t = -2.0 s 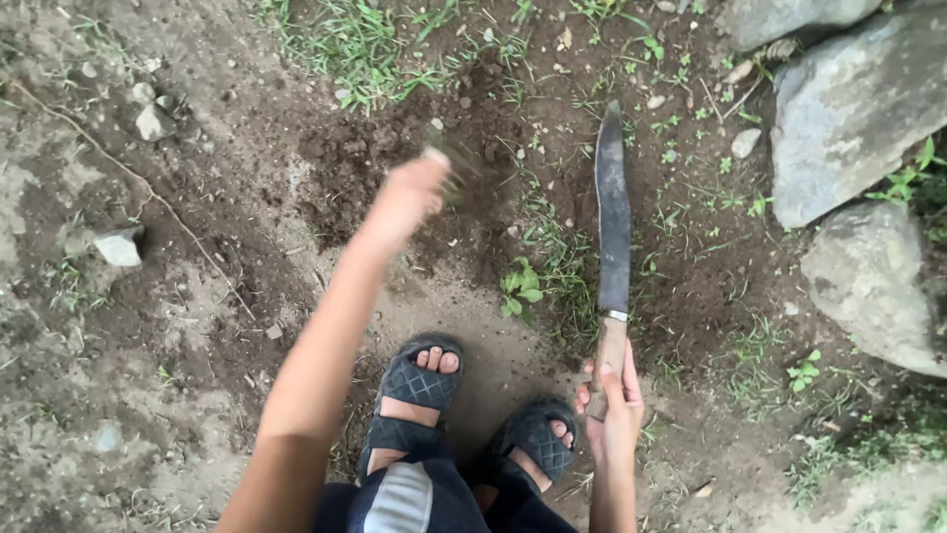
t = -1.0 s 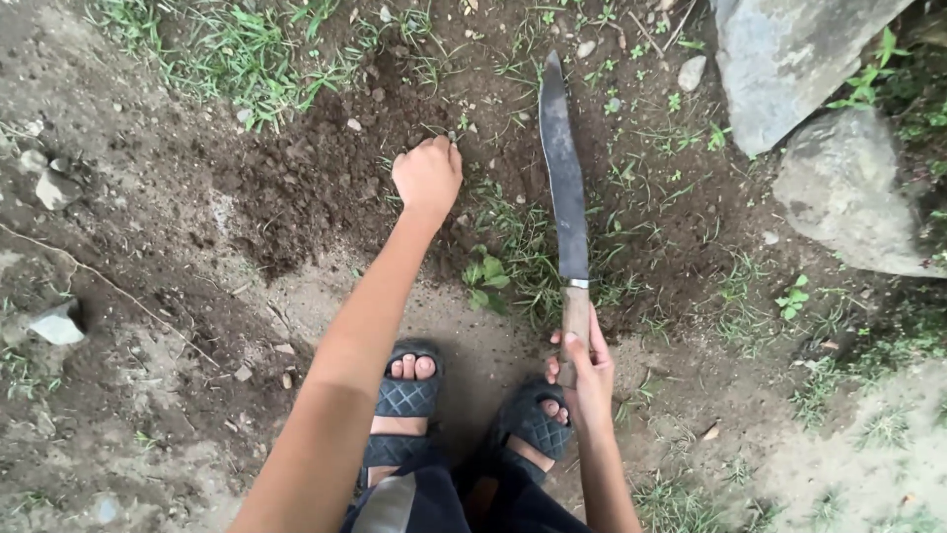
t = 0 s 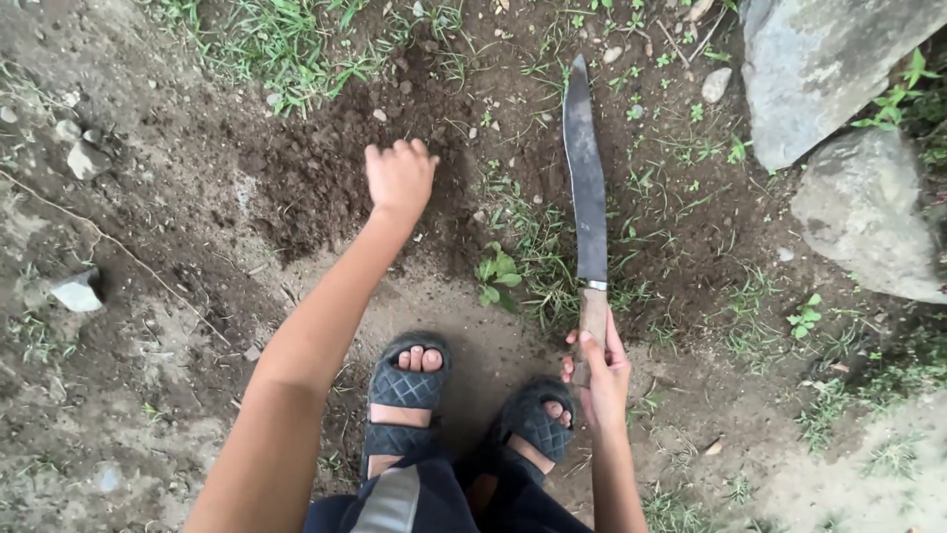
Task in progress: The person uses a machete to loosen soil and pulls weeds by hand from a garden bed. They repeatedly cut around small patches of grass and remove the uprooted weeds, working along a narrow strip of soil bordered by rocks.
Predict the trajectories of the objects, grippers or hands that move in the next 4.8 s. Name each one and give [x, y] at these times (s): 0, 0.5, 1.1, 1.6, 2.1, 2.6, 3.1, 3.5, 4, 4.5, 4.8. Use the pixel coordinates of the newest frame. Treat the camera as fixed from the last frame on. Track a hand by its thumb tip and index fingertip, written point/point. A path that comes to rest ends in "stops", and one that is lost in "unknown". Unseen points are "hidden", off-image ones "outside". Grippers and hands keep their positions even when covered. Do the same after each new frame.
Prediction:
machete with wooden handle: [590, 222] [592, 226] [590, 230] [587, 232] [588, 234] [589, 230] [593, 234] [616, 309] [583, 213] [613, 223] [667, 243]
left hand: [430, 165]/[409, 158] [384, 171]/[379, 177] [330, 128]/[326, 130] [407, 185]/[396, 181] [446, 241]/[442, 260] [498, 183]/[481, 161] [495, 196]/[486, 217] [491, 209]/[491, 208] [484, 218]/[488, 210] [519, 92]/[502, 60] [537, 50]/[535, 50]
right hand: [587, 335]/[609, 304] [586, 338]/[610, 305] [584, 340]/[607, 309] [581, 339]/[602, 311] [582, 341]/[604, 312] [581, 338]/[605, 309] [587, 346]/[612, 316] [628, 449]/[657, 405] [591, 309]/[611, 277] [608, 348]/[641, 319] [641, 361]/[672, 336]

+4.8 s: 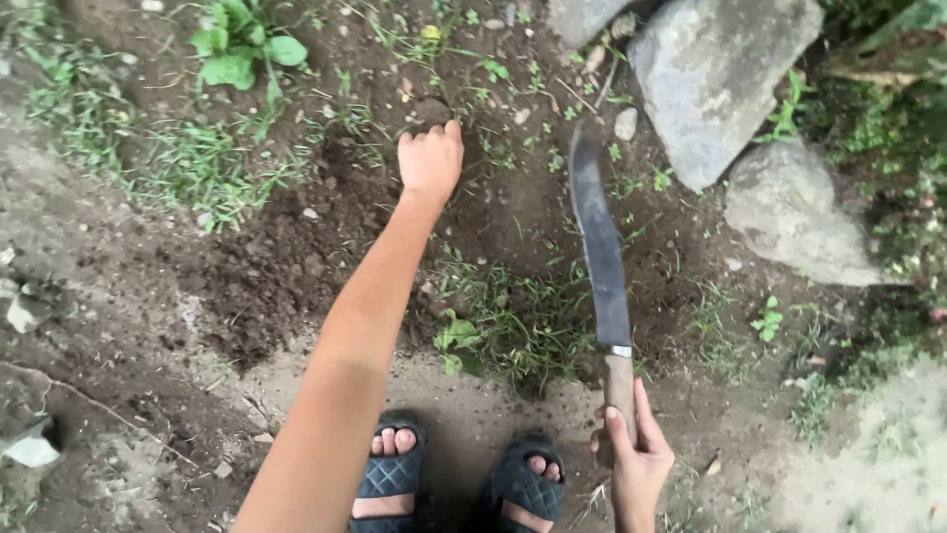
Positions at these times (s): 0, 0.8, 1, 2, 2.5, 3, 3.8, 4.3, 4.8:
machete with wooden handle: [610, 293] [586, 303] [586, 305] [614, 327] [617, 326] [623, 322] [703, 385] [648, 360] [685, 403]
left hand: [447, 139]/[445, 139] [475, 134]/[468, 156] [472, 121]/[464, 145] [481, 143]/[447, 125] [486, 127]/[476, 128] [563, 137]/[548, 137] [527, 348]/[579, 340] [520, 321]/[542, 277] [550, 337]/[555, 335]
right hand: [612, 419]/[638, 384] [593, 420]/[621, 383] [594, 420]/[619, 383] [591, 437]/[619, 406] [592, 434]/[620, 406] [595, 428]/[624, 403] [643, 475]/[671, 455] [582, 447]/[609, 436] [616, 476]/[636, 481]

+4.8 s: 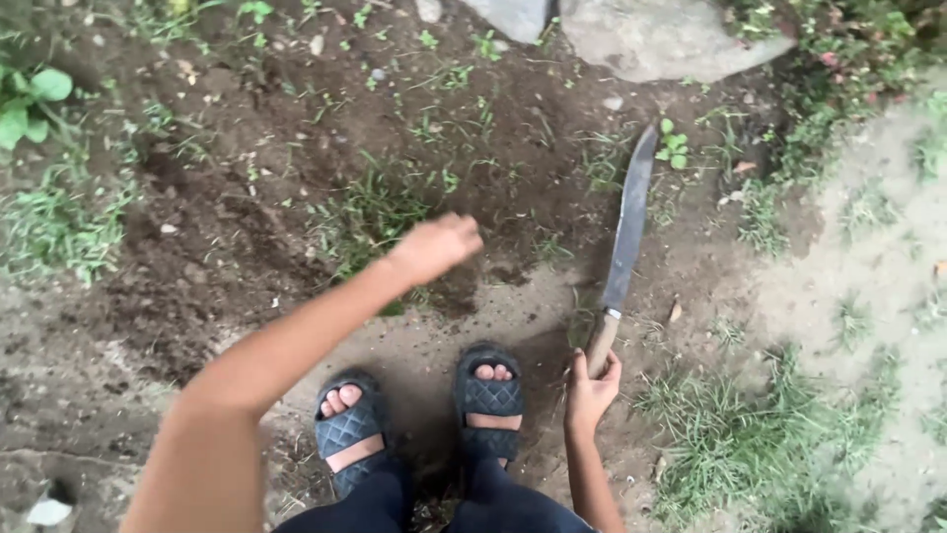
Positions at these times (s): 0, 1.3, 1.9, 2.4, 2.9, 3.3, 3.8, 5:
machete with wooden handle: [624, 256] [639, 233] stops
handful of grass and weeds: hidden hidden [595, 154] [588, 168] [594, 174] [598, 178] [559, 147] [499, 101]
left hand: [464, 248]/[469, 245] [478, 222]/[479, 208] [468, 180]/[462, 164] [475, 175]/[474, 156] [478, 172]/[466, 156] [502, 164]/[493, 158] [478, 206]/[485, 194] [461, 115]/[456, 108]
right hand: [579, 349]/[602, 347] [607, 161]/[611, 163] [586, 157]/[589, 156] [578, 171]/[584, 150] [572, 176]/[588, 165] [588, 185]/[588, 183] [552, 146]/[554, 119] [488, 106]/[497, 87]

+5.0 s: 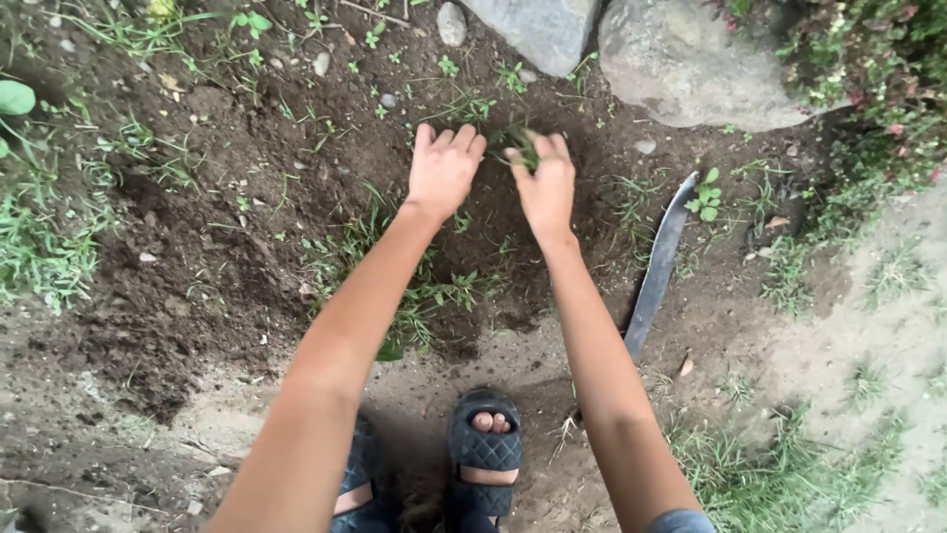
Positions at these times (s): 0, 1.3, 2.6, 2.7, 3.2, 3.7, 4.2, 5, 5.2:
handful of grass and weeds: [522, 150] [530, 87] [473, 82] [474, 81] [420, 130] [416, 97] [376, 48] [312, 11] [296, 4]
left hand: [478, 154]/[473, 147] [415, 135]/[414, 129] [389, 231]/[387, 199] [389, 225]/[385, 202] [371, 127]/[360, 105] [359, 81]/[356, 74] [345, 53]/[337, 43] [197, 3]/outside [161, 47]/[152, 40]
right hand: [510, 154]/[522, 134] [516, 80]/[522, 74] [462, 76]/[463, 73] [473, 75]/[467, 68] [400, 131]/[403, 101] [412, 94]/[414, 77] [371, 48]/[371, 20] [308, 10]/outside outside

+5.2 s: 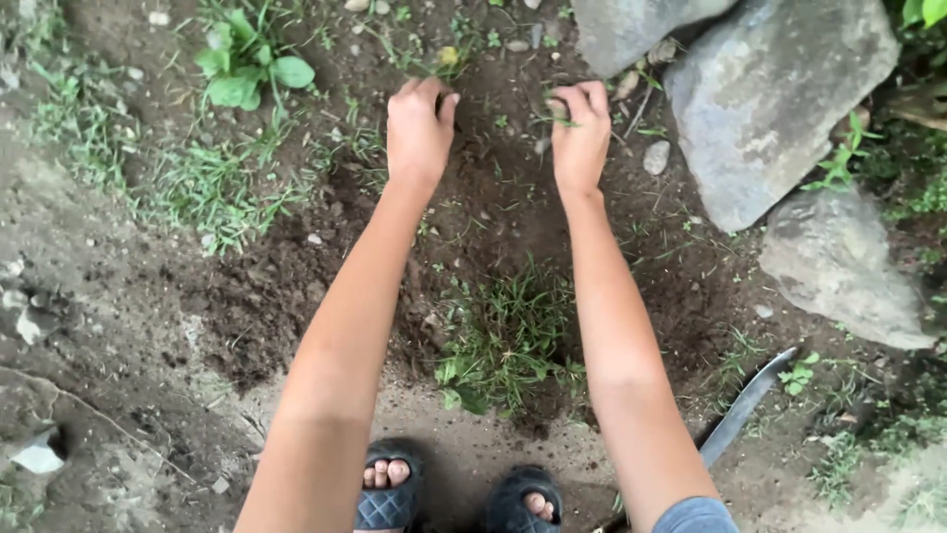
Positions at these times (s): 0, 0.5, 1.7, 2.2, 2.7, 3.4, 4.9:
handful of grass and weeds: [558, 113] [477, 123] [526, 73] [438, 90] [393, 152] [421, 145] [474, 348]
left hand: [449, 104]/[447, 97] [436, 140]/[426, 130] [401, 62]/[398, 48] [274, 109]/[268, 112] [340, 172]/[329, 149] [289, 175]/[280, 173] [210, 233]/[195, 219]
right hand: [555, 108]/[554, 95] [455, 120]/[455, 113] [498, 59]/[506, 57] [445, 102]/[428, 78] [375, 151]/[371, 139] [407, 140]/[404, 135] [450, 351]/[451, 344]

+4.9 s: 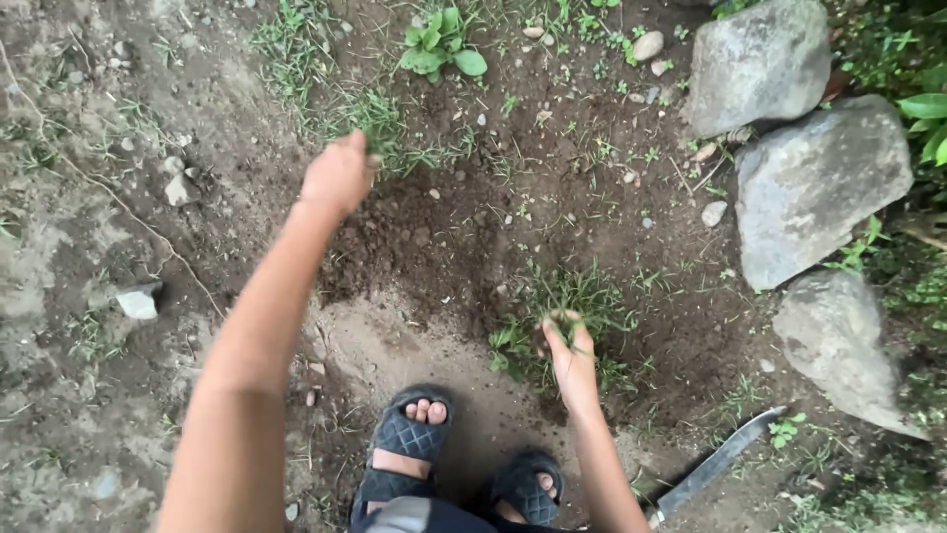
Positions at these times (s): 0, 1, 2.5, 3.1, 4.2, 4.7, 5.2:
handful of grass and weeds: [565, 326] [561, 381] [590, 395] [582, 392] [567, 389] [614, 394] hidden
small bunch of grass blades: [373, 151] [484, 156] [498, 158] [486, 143] [527, 155] [531, 191] hidden
left hand: [368, 167]/[359, 152] [481, 151]/[452, 154] [504, 152]/[500, 157] [492, 144]/[490, 142] [535, 165]/[498, 160] [553, 204]/[539, 213] [588, 377]/[572, 368]
right hand: [543, 322]/[543, 317] [545, 383]/[542, 369] [572, 394]/[575, 374] [568, 392]/[570, 375] [566, 405]/[568, 370] [595, 387]/[596, 378] [687, 484]/[675, 485]

